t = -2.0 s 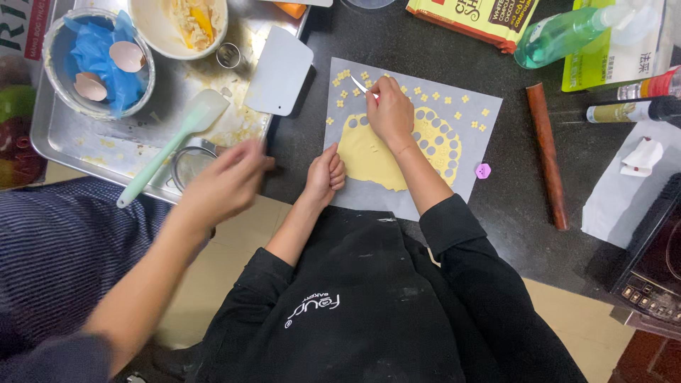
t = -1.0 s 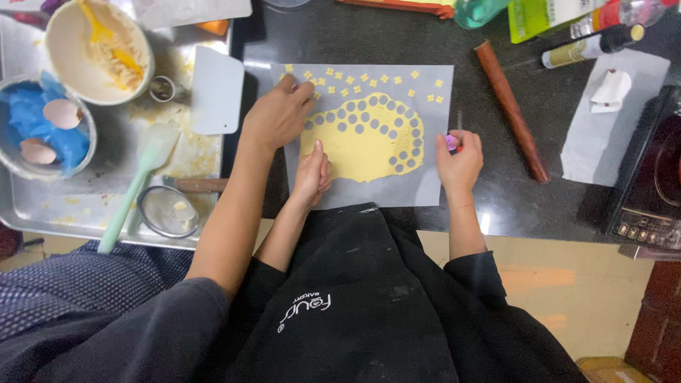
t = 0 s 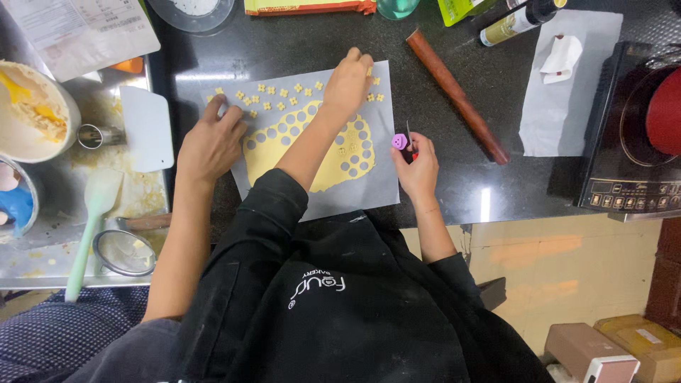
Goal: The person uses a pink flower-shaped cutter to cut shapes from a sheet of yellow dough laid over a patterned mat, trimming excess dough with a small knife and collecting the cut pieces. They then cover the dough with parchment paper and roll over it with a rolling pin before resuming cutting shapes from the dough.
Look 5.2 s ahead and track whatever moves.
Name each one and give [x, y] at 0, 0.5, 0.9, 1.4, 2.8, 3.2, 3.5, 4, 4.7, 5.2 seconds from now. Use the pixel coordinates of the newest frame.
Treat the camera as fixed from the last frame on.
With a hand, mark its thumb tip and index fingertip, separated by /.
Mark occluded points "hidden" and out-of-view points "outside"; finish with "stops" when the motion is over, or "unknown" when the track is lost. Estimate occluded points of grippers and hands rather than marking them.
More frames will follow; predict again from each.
small red-handled knife: [410, 145] [426, 119] [410, 98] stops
pink flower-shaped cutter: [399, 140] [390, 137] [390, 137] [390, 137] [390, 137] [390, 137] [382, 124] [405, 85] stops
small plain parchment sheet: [567, 87] [567, 87] [558, 93] [543, 85] [367, 163] [378, 193] [375, 197] [349, 223] [328, 217] [329, 208]
left hand: [374, 77]/[375, 58] [353, 84]/[354, 62] [334, 125]/[334, 111] [338, 147]/[337, 139] [322, 163]/[320, 149] [351, 223]/[356, 212] [346, 236]/[353, 226] [335, 293]/[347, 289] [339, 292]/[340, 288] [302, 241]/[300, 236]
right hand: [394, 150]/[411, 136] [421, 125]/[430, 109] [509, 118]/[529, 101] [522, 114]/[526, 109] [423, 139]/[424, 131] [402, 136]/[401, 116] [398, 126]/[399, 109] [320, 127]/[314, 115] [299, 103]/[300, 98] [429, 96]/[387, 116]

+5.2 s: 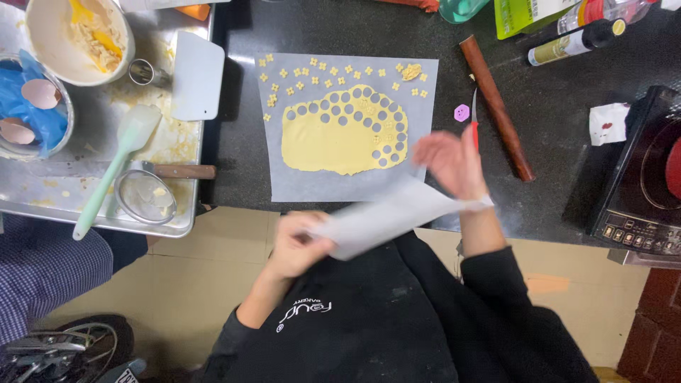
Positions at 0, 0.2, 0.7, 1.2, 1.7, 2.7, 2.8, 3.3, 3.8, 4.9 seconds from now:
small plain parchment sheet: [388, 216] [356, 180] [349, 129] stops
brown wooden rolling pin: [497, 109] [497, 109] [497, 109] [497, 108] [429, 102] [353, 127] [355, 128] [355, 134] [356, 150] [359, 147]
left hand: [332, 243]/[330, 237] [278, 199]/[278, 197] [294, 162]/[287, 164] [288, 160]/[277, 163] [260, 150]/[248, 142] [341, 111]/[336, 70] [342, 112]/[338, 74] [343, 126]/[334, 86] [344, 155]/[335, 116] [349, 141]/[343, 109]
right hand: [474, 127]/[427, 137] [499, 166]/[425, 154] [395, 117]/[405, 104] [486, 122]/[513, 105] [437, 128]/[445, 112] [350, 96]/[360, 72] [351, 98]/[364, 70] [351, 114]/[368, 83] [352, 145]/[368, 108] [350, 140]/[365, 105]

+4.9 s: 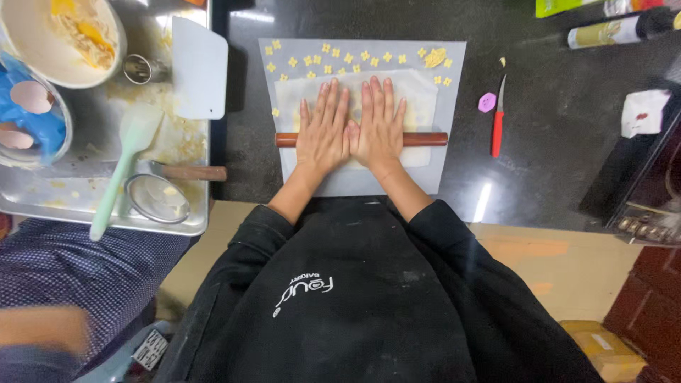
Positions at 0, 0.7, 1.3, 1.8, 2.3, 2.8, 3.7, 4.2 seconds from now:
brown wooden rolling pin: [361, 139] [365, 138] [364, 151] [363, 135] [361, 149] [364, 153] [458, 96] [449, 97]
left hand: [350, 125]/[344, 89] [346, 154]/[342, 123] [317, 168]/[314, 146] [336, 107]/[330, 91] [342, 127]/[336, 85] [345, 154]/[338, 115] [286, 111]/[281, 100] [286, 105]/[276, 88]
right hand: [351, 123]/[368, 84] [346, 151]/[365, 116] [384, 165]/[389, 145] [377, 103]/[383, 87] [371, 122]/[391, 82] [372, 152]/[390, 114] [435, 114]/[438, 114] [421, 127]/[430, 129]

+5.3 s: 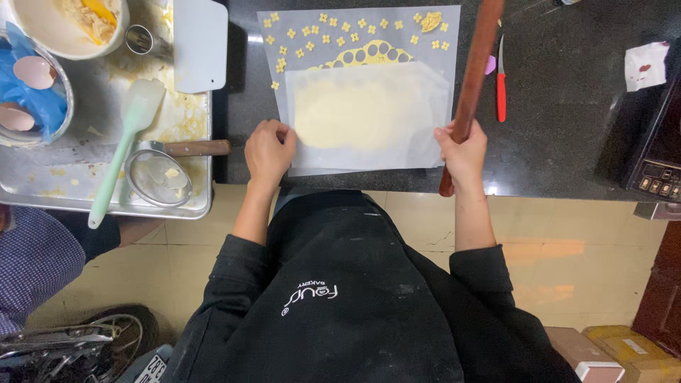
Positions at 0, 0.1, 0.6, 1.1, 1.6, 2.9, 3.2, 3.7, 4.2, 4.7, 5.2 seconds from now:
brown wooden rolling pin: [471, 90] [466, 90] [430, 88] [377, 106] [374, 98] [368, 115] [369, 113] [367, 126] [365, 132] [366, 136] [365, 143]
left hand: [290, 129]/[285, 131] [289, 131]/[284, 131] [385, 131]/[380, 91] [327, 143]/[302, 111] [342, 81]/[337, 40] [337, 98]/[330, 51] [339, 75]/[318, 27] [338, 114]/[317, 68] [327, 131]/[318, 98] [325, 149]/[319, 120] [326, 166]/[316, 135]
right hand: [436, 130]/[451, 126] [435, 130]/[448, 127] [435, 118]/[444, 110] [389, 123]/[394, 102] [389, 95]/[394, 75] [391, 86]/[412, 46] [387, 79]/[410, 39] [375, 118]/[404, 75] [376, 138]/[398, 102] [370, 156]/[394, 122] [373, 171]/[394, 138]

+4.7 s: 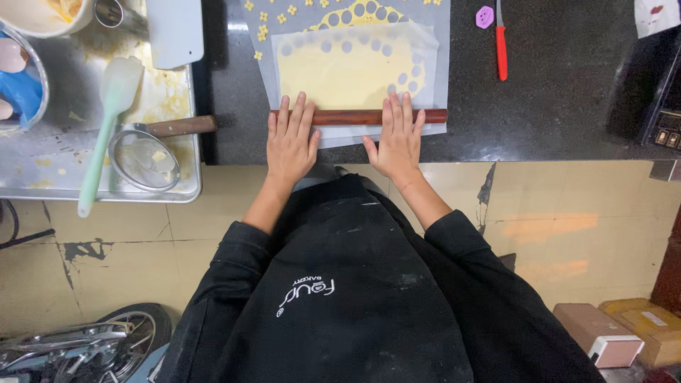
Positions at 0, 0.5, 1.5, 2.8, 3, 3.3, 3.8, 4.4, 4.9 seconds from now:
brown wooden rolling pin: [359, 117] [359, 125] [361, 92] [360, 110] [361, 114] [360, 127] [455, 148] [403, 90] [344, 68]
left hand: [317, 133]/[309, 103] [320, 152]/[307, 119] [324, 55]/[301, 14] [329, 116]/[313, 81] [319, 129]/[317, 99] [316, 120]/[319, 104] [365, 106]/[361, 66] [324, 131]/[298, 95] [316, 51]/[320, 6]
right hand: [365, 138]/[388, 100] [369, 154]/[388, 117] [376, 54]/[400, 8] [371, 113]/[393, 74] [376, 130]/[390, 94] [388, 140]/[388, 120] [464, 169]/[479, 158] [420, 118]/[428, 97] [366, 70]/[363, 52]

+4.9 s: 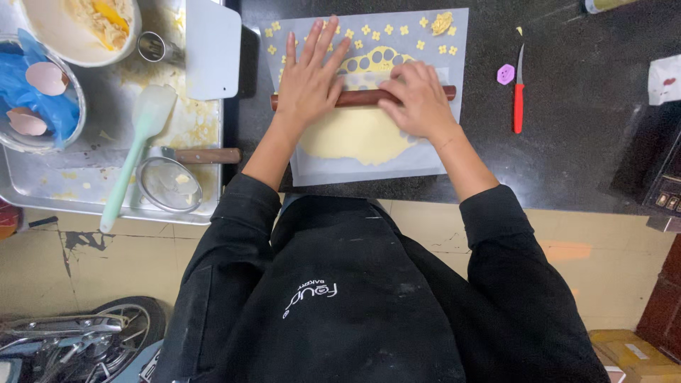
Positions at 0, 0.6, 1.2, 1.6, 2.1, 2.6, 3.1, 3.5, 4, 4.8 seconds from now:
brown wooden rolling pin: [364, 98] [360, 111] [362, 106] [363, 115] [366, 117] [368, 127] [371, 120] [370, 122] [368, 134] [367, 143]
left hand: [338, 79]/[347, 38] [343, 100]/[339, 51] [345, 79]/[333, 27] [353, 94]/[338, 47] [358, 108]/[338, 59] [356, 137]/[338, 97] [349, 112]/[352, 79] [352, 101]/[342, 52] [347, 130]/[332, 87] [347, 155]/[331, 118]
right hand: [385, 101]/[383, 84] [361, 86]/[386, 40] [367, 60]/[387, 11] [373, 80]/[395, 33] [365, 97]/[394, 49] [374, 126]/[396, 84] [399, 91]/[406, 54] [399, 81]/[420, 39] [396, 118]/[421, 78] [395, 143]/[416, 107]

